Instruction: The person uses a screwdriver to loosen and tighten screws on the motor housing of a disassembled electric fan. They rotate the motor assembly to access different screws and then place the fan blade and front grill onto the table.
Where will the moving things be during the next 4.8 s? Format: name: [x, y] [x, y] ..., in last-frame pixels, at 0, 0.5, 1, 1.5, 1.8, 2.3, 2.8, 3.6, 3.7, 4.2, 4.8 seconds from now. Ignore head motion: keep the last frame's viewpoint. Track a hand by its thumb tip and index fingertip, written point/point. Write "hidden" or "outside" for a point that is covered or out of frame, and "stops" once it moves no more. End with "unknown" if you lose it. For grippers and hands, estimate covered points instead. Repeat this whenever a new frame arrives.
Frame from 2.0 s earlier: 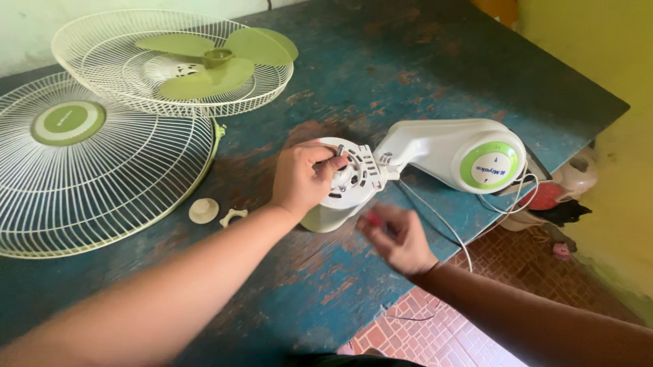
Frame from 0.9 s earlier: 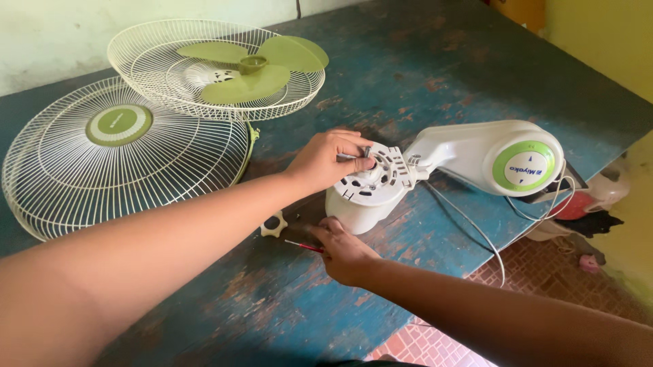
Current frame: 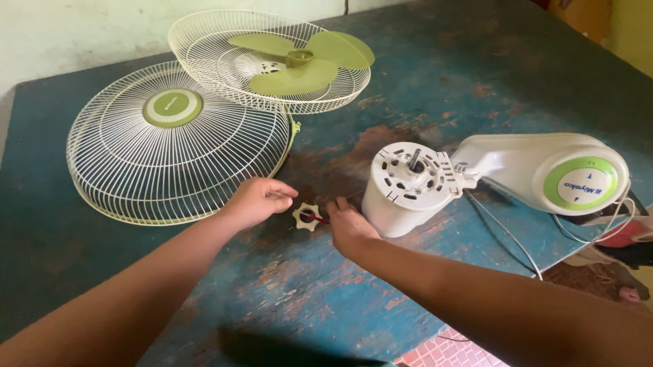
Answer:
white fan motor and base assembly: [477, 167] [477, 167] [477, 167] [475, 159] [479, 167] [474, 157] [485, 153] [478, 153] stops
red and clear screwdriver: [320, 219] [329, 217] [454, 147] [485, 178] [492, 188] [492, 189] [479, 181] [470, 188] [470, 189] [481, 192] [476, 177]
left hand: [289, 203]/[294, 194] [295, 195]/[298, 189] [391, 143]/[375, 124] [411, 158]/[410, 158] [418, 162]/[411, 159] [428, 178]/[430, 171] [423, 183]/[430, 180] [433, 186]/[434, 179] stops
right hand: [338, 230]/[332, 215] [334, 225]/[333, 213] [431, 154]/[435, 155] [468, 169]/[459, 174] [481, 169]/[466, 170] [488, 168]/[473, 168] [455, 180]/[459, 178] [440, 184]/[445, 187] [439, 184]/[443, 188] [440, 181]/[459, 192] [442, 182]/[451, 179]

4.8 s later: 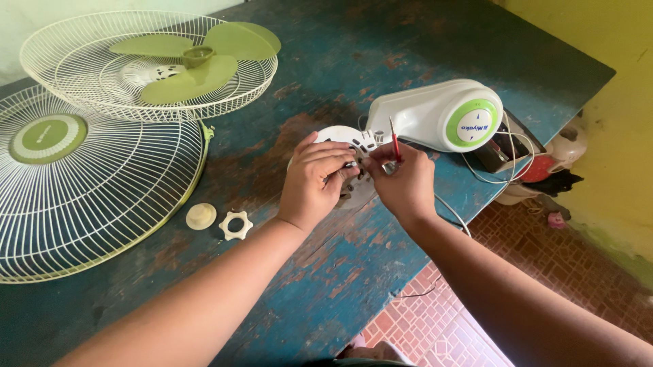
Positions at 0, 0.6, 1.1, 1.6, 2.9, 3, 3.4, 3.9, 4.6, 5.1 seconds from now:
white fan motor and base assembly: [385, 126] [387, 122] [387, 125] [387, 127] [397, 127] [398, 128] [398, 124] [392, 122] [392, 129] [390, 136]
red and clear screwdriver: [396, 149] [379, 148] [414, 167] [388, 178] [406, 138] [409, 140] [413, 137] [408, 134] [408, 139] [416, 183]
left hand: [353, 167]/[354, 161] [340, 169]/[353, 159] [350, 163]/[349, 155] [350, 165]/[350, 157] [362, 210]/[335, 125] [362, 208]/[335, 131] [359, 192]/[346, 144] [359, 179]/[361, 165] [361, 181]/[365, 178] [358, 184]/[367, 181]
right hand: [366, 160]/[374, 156] [367, 161]/[372, 155] [401, 178]/[399, 167] [394, 190]/[406, 181] [386, 133]/[382, 147] [388, 132]/[383, 147] [394, 134]/[387, 142] [392, 132]/[382, 145] [397, 138]/[371, 151] [429, 202]/[426, 187]

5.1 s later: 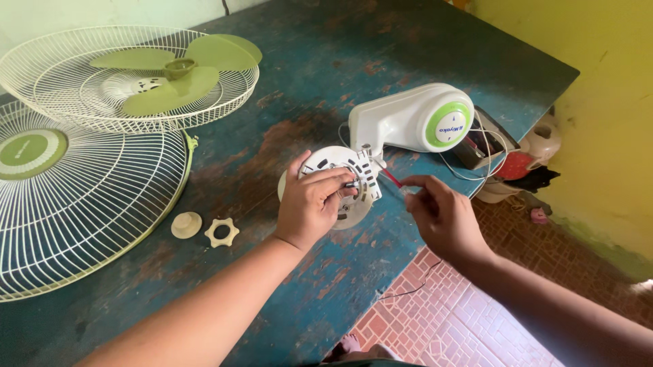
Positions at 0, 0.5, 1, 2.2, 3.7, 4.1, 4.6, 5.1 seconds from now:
red and clear screwdriver: [398, 183] [391, 200] [393, 200] [395, 180] [393, 188] [393, 178] [397, 184] [394, 192]
left hand: [342, 186]/[350, 183] [346, 188]/[352, 183] [347, 190]/[353, 183] [355, 194]/[355, 191] [357, 195]/[358, 193] [356, 196]/[353, 192] [360, 207]/[358, 183] [357, 205]/[323, 154]
right hand: [411, 201]/[408, 187] [403, 211]/[398, 198] [402, 211]/[399, 197] [417, 189]/[412, 179] [409, 187]/[427, 202] [404, 188]/[416, 173] [411, 179]/[422, 176] [406, 187]/[422, 205]

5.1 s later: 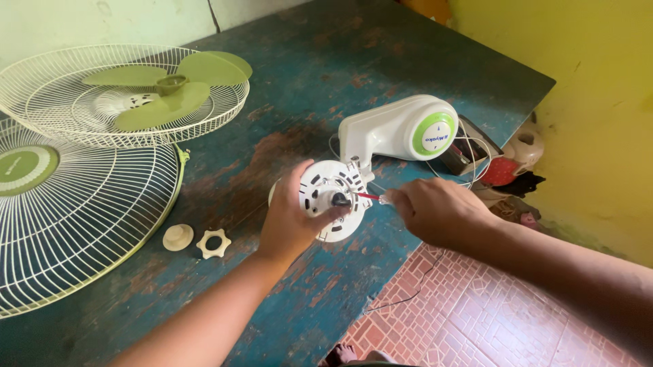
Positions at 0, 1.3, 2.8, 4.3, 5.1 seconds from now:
red and clear screwdriver: [380, 198] [374, 183] [373, 178] [378, 179] [380, 182]
left hand: [345, 212]/[310, 164] [314, 173]/[303, 160] [323, 176]/[310, 161] [328, 177]/[315, 161] [329, 180]/[317, 164]
right hand: [391, 193]/[407, 210] [387, 169]/[396, 195] [383, 180]/[402, 176] [390, 176]/[400, 159] [386, 172]/[403, 166]

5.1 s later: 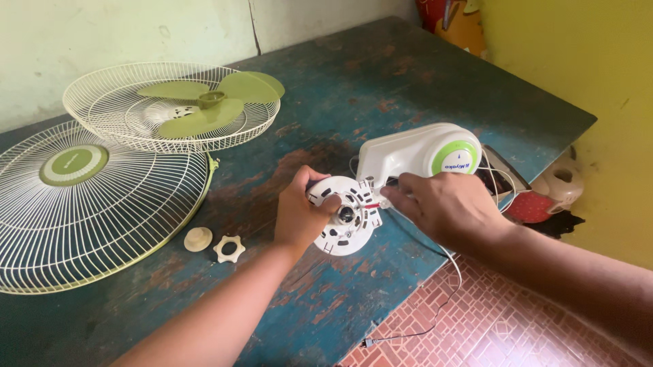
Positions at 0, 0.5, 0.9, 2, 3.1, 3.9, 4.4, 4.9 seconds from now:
right hand: [387, 194]/[406, 191] [394, 199]/[406, 189] [399, 205]/[422, 201] [398, 200]/[413, 190] [402, 208]/[403, 198] [393, 205]/[400, 191] [399, 210]/[403, 192] [393, 204]/[400, 198]

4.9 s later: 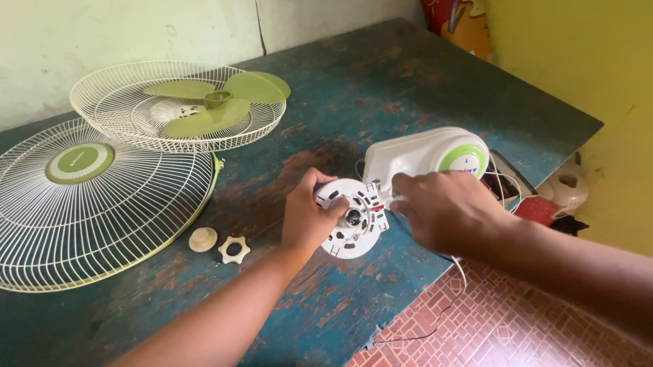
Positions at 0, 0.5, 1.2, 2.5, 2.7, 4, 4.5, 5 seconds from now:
white fan motor and base assembly: [385, 169] [384, 168] [384, 174] [388, 170] [391, 165] [400, 151] [398, 151] [400, 141]
red and clear screwdriver: [386, 206] [393, 209] [433, 179] [402, 180] [407, 177] [425, 162] [424, 163] [425, 151]
left hand: [344, 200]/[333, 183] [344, 201]/[333, 185] [343, 199]/[331, 184] [332, 193]/[320, 181] [315, 176]/[320, 171] [341, 243]/[309, 152] [345, 245]/[310, 155] [340, 247]/[314, 154]
right hand: [402, 205]/[409, 200] [395, 221]/[405, 193] [437, 173]/[426, 185] [375, 177]/[361, 187] [380, 172]/[364, 181] [397, 155]/[376, 163] stops

